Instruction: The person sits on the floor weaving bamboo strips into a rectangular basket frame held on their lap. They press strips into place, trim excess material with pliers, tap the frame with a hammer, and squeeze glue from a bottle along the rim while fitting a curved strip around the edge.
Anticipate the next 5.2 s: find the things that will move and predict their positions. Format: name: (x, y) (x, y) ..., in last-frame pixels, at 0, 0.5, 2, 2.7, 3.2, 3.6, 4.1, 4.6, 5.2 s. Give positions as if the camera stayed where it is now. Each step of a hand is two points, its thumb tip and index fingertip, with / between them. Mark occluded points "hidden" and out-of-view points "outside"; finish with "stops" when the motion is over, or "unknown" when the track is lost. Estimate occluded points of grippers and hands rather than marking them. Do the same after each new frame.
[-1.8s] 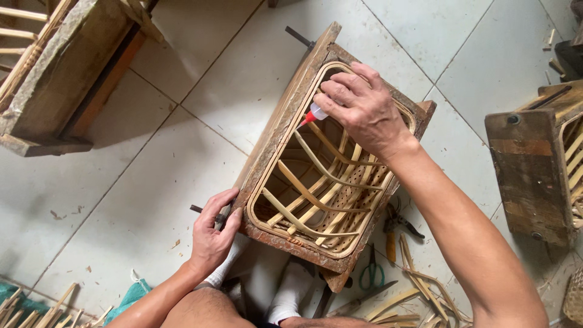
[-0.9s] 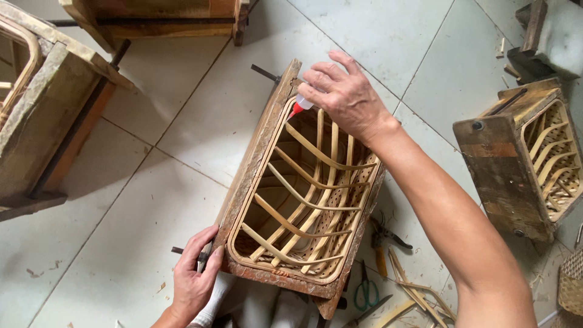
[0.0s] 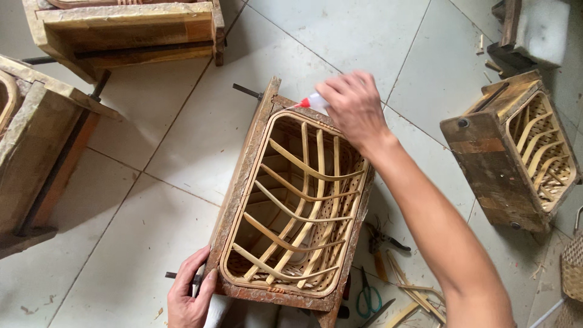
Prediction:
small glue bottle with red nozzle: (316, 102) (325, 126) (373, 149) (375, 195) (362, 206) (359, 226) (368, 195) (358, 228) (354, 240)
left hand: (214, 273)/(207, 250) (215, 273)/(206, 250) (208, 276)/(198, 252) (201, 276)/(191, 252) (201, 274)/(190, 253) (206, 275)/(196, 252) stops
right hand: (322, 96)/(319, 89) (330, 135)/(333, 116) (374, 156)/(381, 142) (373, 200)/(371, 197) (366, 205)/(356, 210) (363, 226)/(354, 227) (372, 193)/(362, 198) (361, 227)/(352, 231) (358, 240)/(349, 248)

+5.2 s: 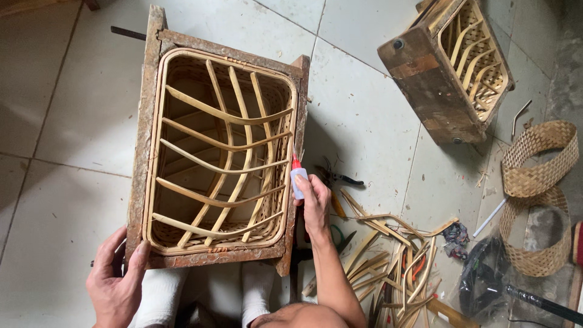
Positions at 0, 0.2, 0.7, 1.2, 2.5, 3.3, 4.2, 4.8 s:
small glue bottle with red nozzle: (299, 179) (299, 178) (295, 206) (294, 234) (267, 255) (294, 245) (287, 250) (264, 248)
left hand: (145, 249)/(128, 228) (144, 249)/(129, 228) (143, 247)/(128, 228) (142, 245)/(129, 225) (259, 243)/(270, 231) (147, 254)/(119, 231) (171, 256)/(141, 217) (176, 252)/(134, 218)
right hand: (301, 178)/(296, 189) (302, 177)/(296, 185) (297, 205)/(292, 213) (295, 234)/(289, 239) (256, 266)/(268, 248) (296, 252)/(296, 232) (288, 256)/(289, 238) (268, 254)/(265, 237)

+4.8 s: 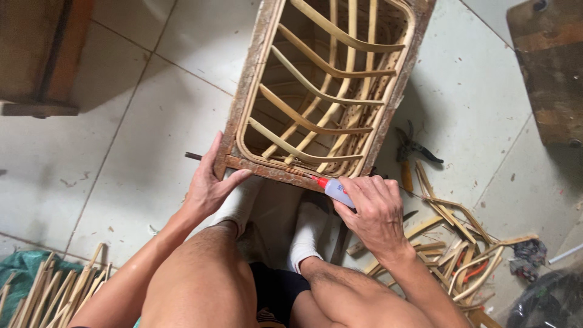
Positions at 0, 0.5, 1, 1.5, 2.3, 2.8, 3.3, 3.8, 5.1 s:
small glue bottle with red nozzle: (336, 190) (319, 179) (301, 171) (304, 123) (260, 95) (269, 73) (291, 30) (295, 11) outside
left hand: (248, 174)/(217, 132) (251, 174)/(220, 131) (254, 172)/(223, 129) (238, 146)/(230, 120) (239, 144)/(231, 122) (235, 144)/(230, 124) (227, 145)/(223, 126) (224, 148)/(221, 131) (215, 155)/(215, 142)
right hand: (338, 199)/(341, 179) (323, 193)/(325, 168) (305, 181)/(305, 160) (316, 130)/(307, 103) (273, 86)/(257, 71) (282, 59)/(264, 49) (304, 9)/(290, 7) outside outside

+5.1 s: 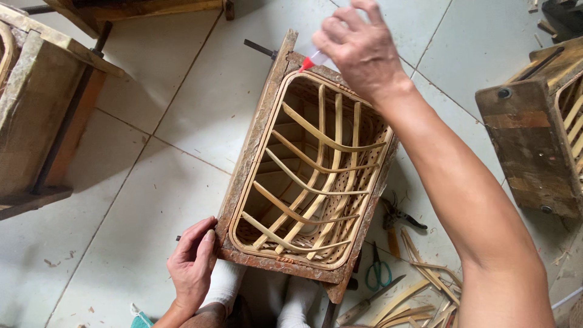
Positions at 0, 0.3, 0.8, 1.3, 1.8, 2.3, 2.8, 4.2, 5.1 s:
small glue bottle with red nozzle: (317, 59) (355, 88) (340, 86) (359, 99) (377, 112) (393, 121) (411, 140) (379, 180) (370, 244)
left hand: (210, 236)/(210, 222) (210, 237)/(209, 223) (208, 237)/(207, 223) (206, 237)/(205, 221) (203, 237)/(202, 223) (201, 237)/(198, 220) (195, 236)/(191, 220) (196, 234)/(194, 219) (199, 230)/(197, 215)
right hand: (324, 33)/(320, 36) (356, 99)/(362, 79) (348, 96)/(352, 80) (368, 108)/(372, 95) (385, 121)/(389, 107) (401, 128)/(408, 116) (412, 148)/(424, 135) (387, 177)/(374, 178) (375, 246)/(361, 238)

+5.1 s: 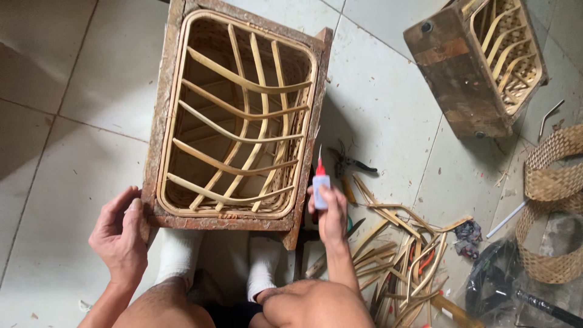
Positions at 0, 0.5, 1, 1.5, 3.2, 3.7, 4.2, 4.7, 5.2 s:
small glue bottle with red nozzle: (322, 189) (301, 213) (302, 236) (318, 254) hidden (361, 137) stops
bent rattan rim hoop: hidden hidden hidden hidden outside outside outside (142, 121) (26, 156)
dark-bladed knife with wooden handle: (318, 265) (318, 265) (318, 265) (318, 265) (318, 265) (318, 265) (318, 265) (349, 270) (319, 299)
left hand: (135, 205)/(130, 190) (134, 202)/(129, 188) (147, 204)/(134, 188) (188, 229)/(185, 213) outside unknown
right hand: (323, 187)/(312, 184) (303, 212)/(295, 217) (299, 234)/(295, 227) (307, 255)/(320, 239) (327, 190)/(332, 187) (350, 262)/(353, 255) (342, 218)/(351, 223) (351, 230)/(344, 228) (307, 230)/(286, 231)

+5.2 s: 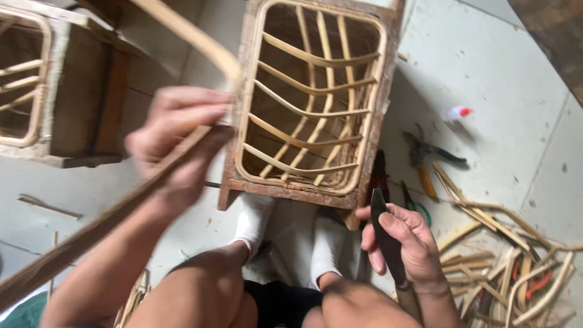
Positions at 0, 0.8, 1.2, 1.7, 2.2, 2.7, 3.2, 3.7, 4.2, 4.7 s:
bent rattan rim hoop: (146, 100) (287, 93) (306, 83) (296, 87) (287, 96) (268, 112) (259, 113) (299, 107) (314, 107) (324, 114)
dark-bladed knife with wooden handle: (394, 264) (390, 214) (361, 252) (355, 255) (347, 276) (357, 289) (367, 292) (378, 289) (407, 260) (430, 237)
left hand: (225, 137)/(216, 119) (239, 187)/(245, 163) (275, 203)/(277, 181) (277, 210)/(281, 196) (252, 233)/(274, 209) (226, 260)/(250, 240) (224, 258)/(246, 238) (248, 241)/(274, 222) (271, 219)/(290, 207) (271, 225)/(290, 214)
right hand: (386, 213)/(361, 212) (383, 157)/(364, 145) (335, 206)/(323, 179) (329, 210)/(320, 181) (314, 238)/(300, 219) (314, 250)/(297, 232) (326, 247)/(310, 238) (348, 238)/(333, 228) (367, 270)/(359, 249) (359, 237)/(360, 222)

